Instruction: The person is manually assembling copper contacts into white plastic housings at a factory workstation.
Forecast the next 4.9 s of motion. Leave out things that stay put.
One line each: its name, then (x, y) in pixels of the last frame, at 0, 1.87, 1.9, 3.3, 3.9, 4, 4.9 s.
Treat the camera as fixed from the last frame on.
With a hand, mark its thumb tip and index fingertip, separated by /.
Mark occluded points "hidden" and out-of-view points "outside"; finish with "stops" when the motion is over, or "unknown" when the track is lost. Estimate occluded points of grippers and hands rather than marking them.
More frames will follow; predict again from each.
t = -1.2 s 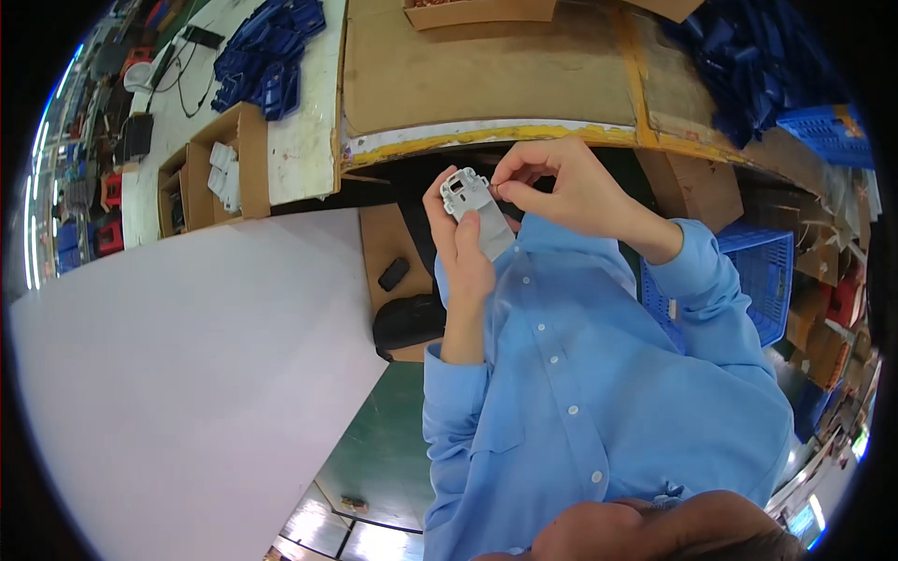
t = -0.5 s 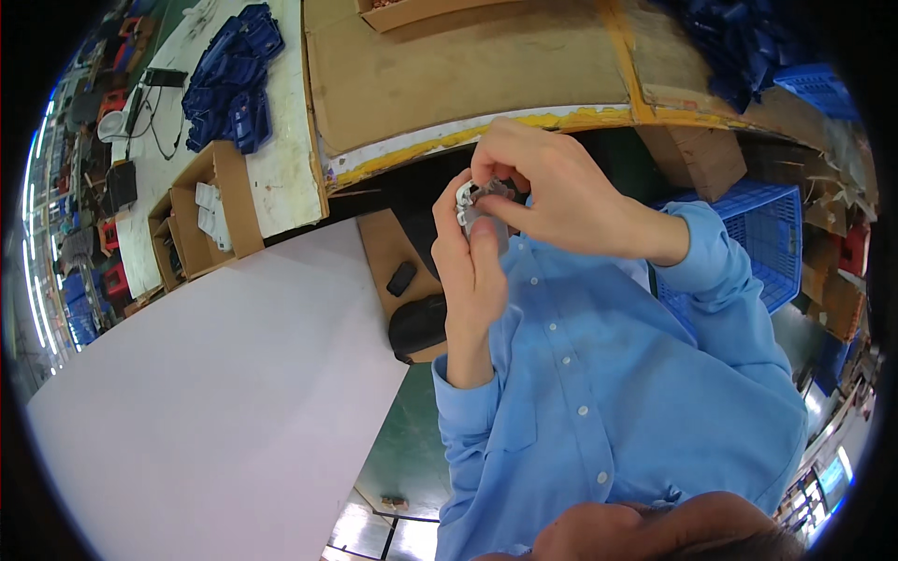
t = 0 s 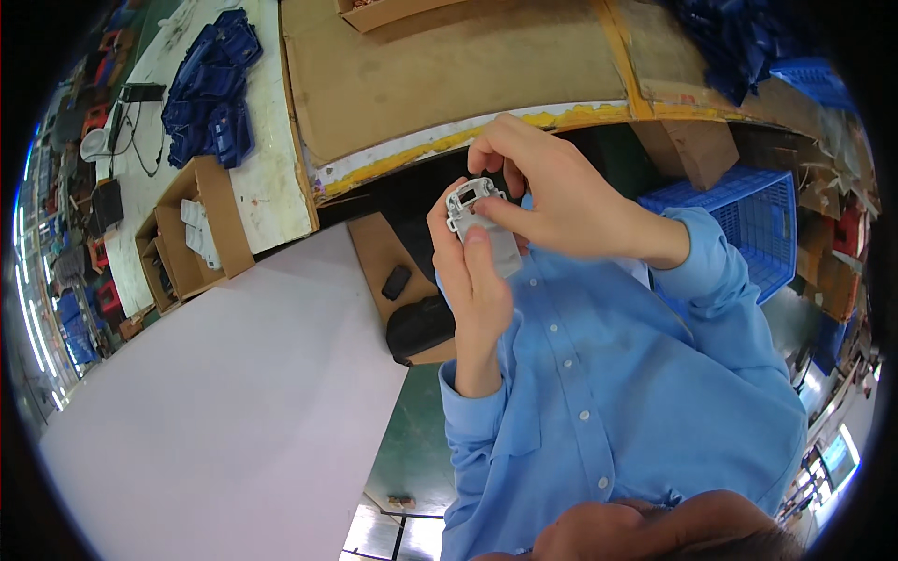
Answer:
white plastic housing: (483, 224) (496, 190) (497, 190) hidden hidden hidden hidden
white plastic housing: hidden hidden hidden hidden outside outside (441, 187)
left hand: (473, 226)/(465, 185) (495, 193)/(488, 163) (497, 190)/(489, 161) outside unknown
right hand: (493, 205)/(490, 172) (512, 184)/(519, 163) (513, 181)/(521, 159) (378, 8)/(392, 2) outside outside (445, 57)/(450, 56)

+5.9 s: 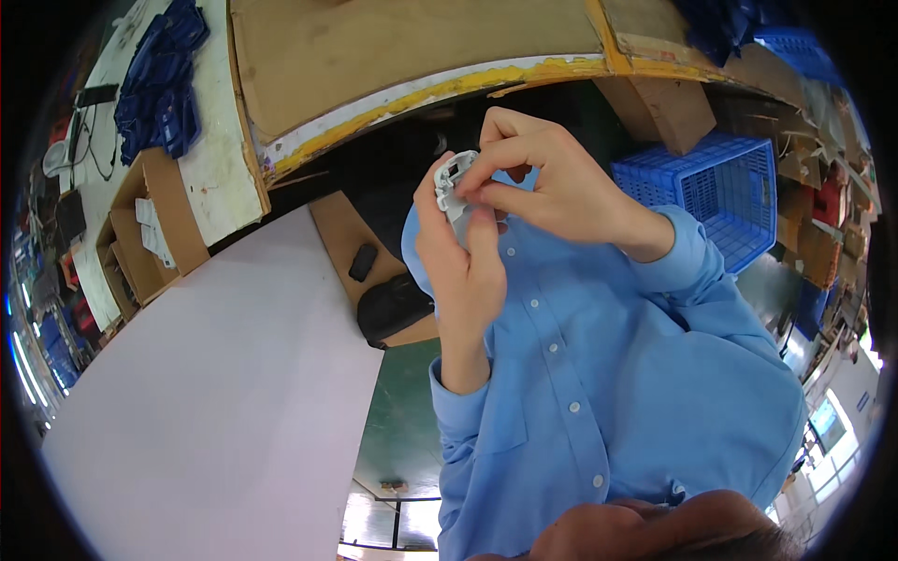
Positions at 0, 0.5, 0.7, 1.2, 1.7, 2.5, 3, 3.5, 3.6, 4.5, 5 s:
white plastic housing: (460, 196) (465, 185) (465, 185) (467, 179) (469, 205) (463, 203) (465, 203) (477, 196) (478, 197) (484, 191) (476, 190)
small copper contact: (457, 192) (471, 179) (465, 171) (465, 169) (459, 183) hidden hidden hidden hidden hidden hidden
left hand: (476, 207)/(448, 158) (474, 194)/(457, 149) (473, 185)/(461, 147) (473, 180)/(461, 146) (463, 193)/(463, 163) (455, 197)/(460, 177) (455, 192)/(456, 176) (467, 183)/(468, 164) (467, 183)/(468, 164) (472, 181)/(472, 161) (465, 179)/(467, 161)
right hand: (486, 195)/(470, 190) (488, 182)/(486, 173) (490, 175)/(484, 166) (491, 179)/(486, 165) (478, 181)/(473, 171) (481, 184)/(481, 150) (477, 178)/(479, 152) (484, 174)/(497, 149) (488, 171)/(501, 143) (493, 166)/(488, 149) (486, 170)/(472, 142)

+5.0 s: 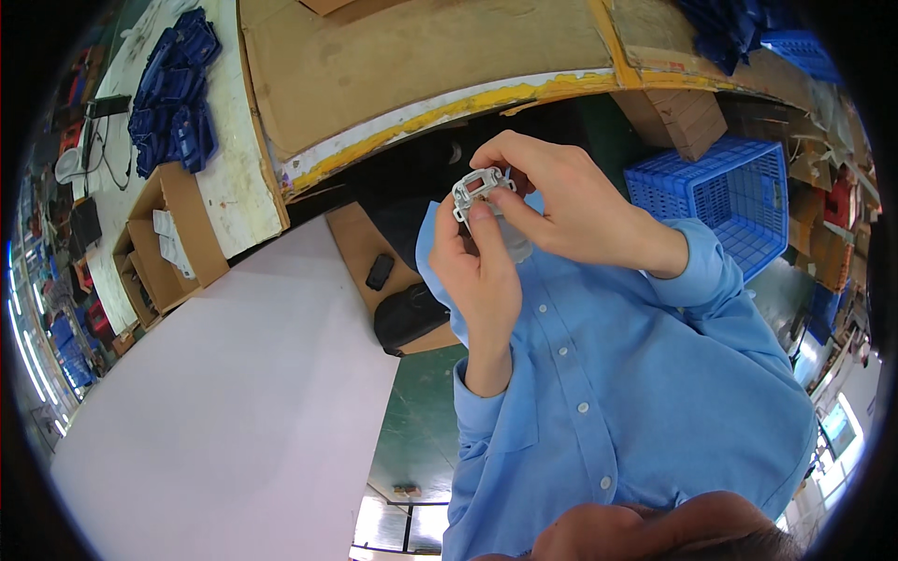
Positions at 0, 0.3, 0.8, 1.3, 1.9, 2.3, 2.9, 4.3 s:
white plastic housing: (491, 210) (494, 210) (495, 210) (503, 214) (505, 213) (499, 207) (402, 181) hidden
left hand: (481, 200)/(483, 181) (484, 199)/(483, 178) (481, 202)/(484, 182) (491, 205)/(494, 184) (498, 205)/(497, 182) (497, 200)/(496, 178) (382, 196)/(360, 155) (391, 246)/(373, 231)
right hand: (501, 191)/(487, 165) (501, 189)/(488, 163) (499, 195)/(494, 175) (504, 192)/(510, 176) (513, 195)/(511, 178) (509, 192)/(507, 174) (395, 157)/(381, 136) unknown

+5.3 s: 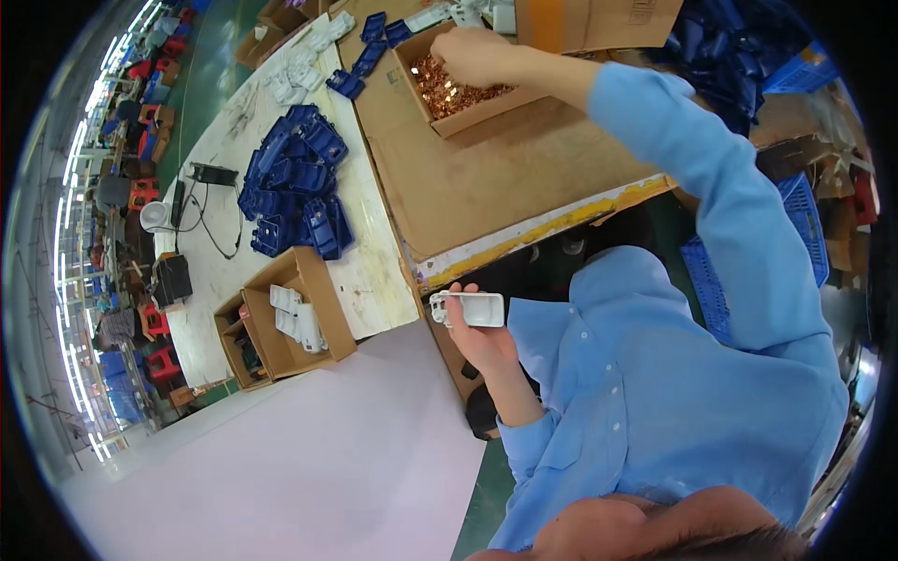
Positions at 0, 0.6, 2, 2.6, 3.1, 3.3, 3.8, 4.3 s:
white plastic housing: (469, 309) (476, 305) (567, 270) (571, 276) (579, 273) (578, 269) (583, 269) (586, 263)
left hand: (445, 303)/(453, 286) (458, 293)/(466, 279) (562, 247)/(569, 238) (557, 249)/(571, 244) (562, 251)/(576, 239) (565, 247)/(580, 235) (575, 252)/(580, 242) (583, 252)/(585, 237)
right hand: (455, 65)/(452, 63) (436, 69)/(434, 64) (578, 258)/(569, 248) (579, 255)/(576, 251) (582, 249)/(580, 246) (581, 246)/(581, 242) (587, 243)/(588, 237) (593, 246)/(595, 238)

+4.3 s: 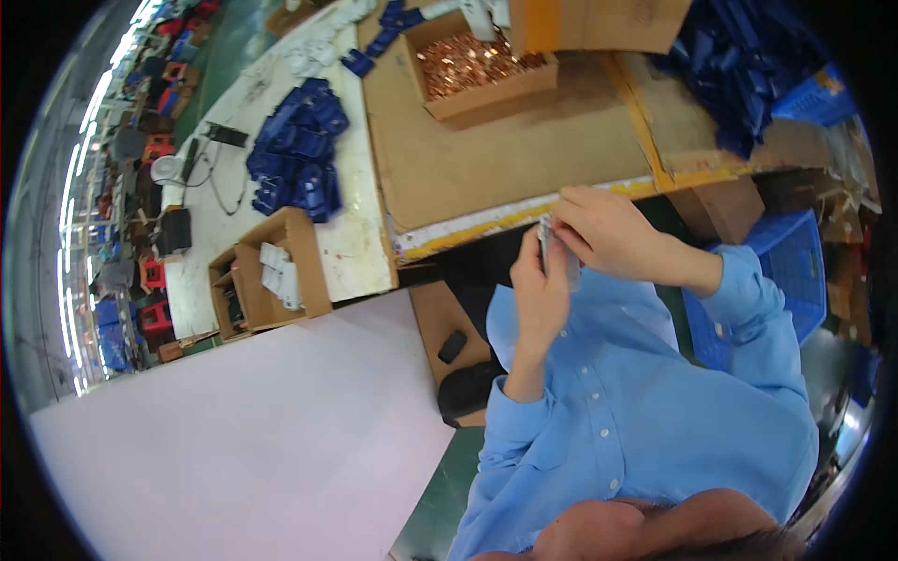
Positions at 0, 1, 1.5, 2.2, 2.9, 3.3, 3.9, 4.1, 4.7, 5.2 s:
white plastic housing: (558, 252) (557, 245) (559, 237) (559, 238) (555, 249) (552, 250) (539, 233) (517, 205) (318, 84) (322, 47)
left hand: (556, 240)/(561, 227) (550, 238)/(556, 222) (552, 232)/(557, 218) (552, 231)/(558, 225) (548, 240)/(556, 229) (551, 244)/(556, 232) (542, 228)/(547, 217) (513, 223)/(513, 216) (320, 81)/(321, 84) (352, 58)/(331, 51)
right hand: (564, 234)/(567, 227) (564, 228)/(570, 214) (567, 225)/(567, 205) (564, 224)/(569, 208) (559, 231)/(572, 217) (561, 235)/(569, 218) (551, 223)/(556, 207) (522, 186)/(530, 168) (448, 47)/(445, 31) (485, 69)/(475, 53)

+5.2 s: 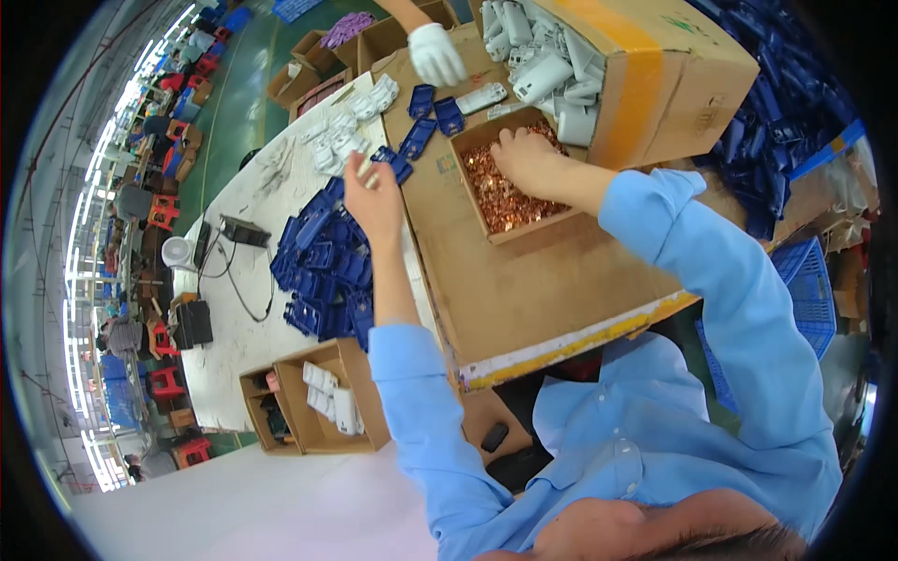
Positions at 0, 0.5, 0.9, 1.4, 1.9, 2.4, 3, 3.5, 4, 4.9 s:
white plastic housing: hidden hidden hidden (514, 335) (525, 319) (553, 329) (563, 334) (564, 356) (564, 355) (582, 368)
left hand: (383, 162)/(356, 151) (495, 370)/(482, 359) (507, 388)/(497, 373) (471, 334)/(508, 304) (502, 331)/(515, 303) (537, 349)/(539, 311) (541, 347)/(549, 313) (543, 373)/(546, 333) (545, 380)/(542, 338) (571, 383)/(555, 349)
right hand: (524, 171)/(512, 152) (508, 175)/(503, 170) (479, 179)/(463, 161) (538, 372)/(538, 369) (544, 351)/(541, 342) (582, 366)/(578, 360) (602, 355)/(596, 349) (598, 348)/(600, 345) (593, 346)/(590, 341) (586, 358)/(594, 346)

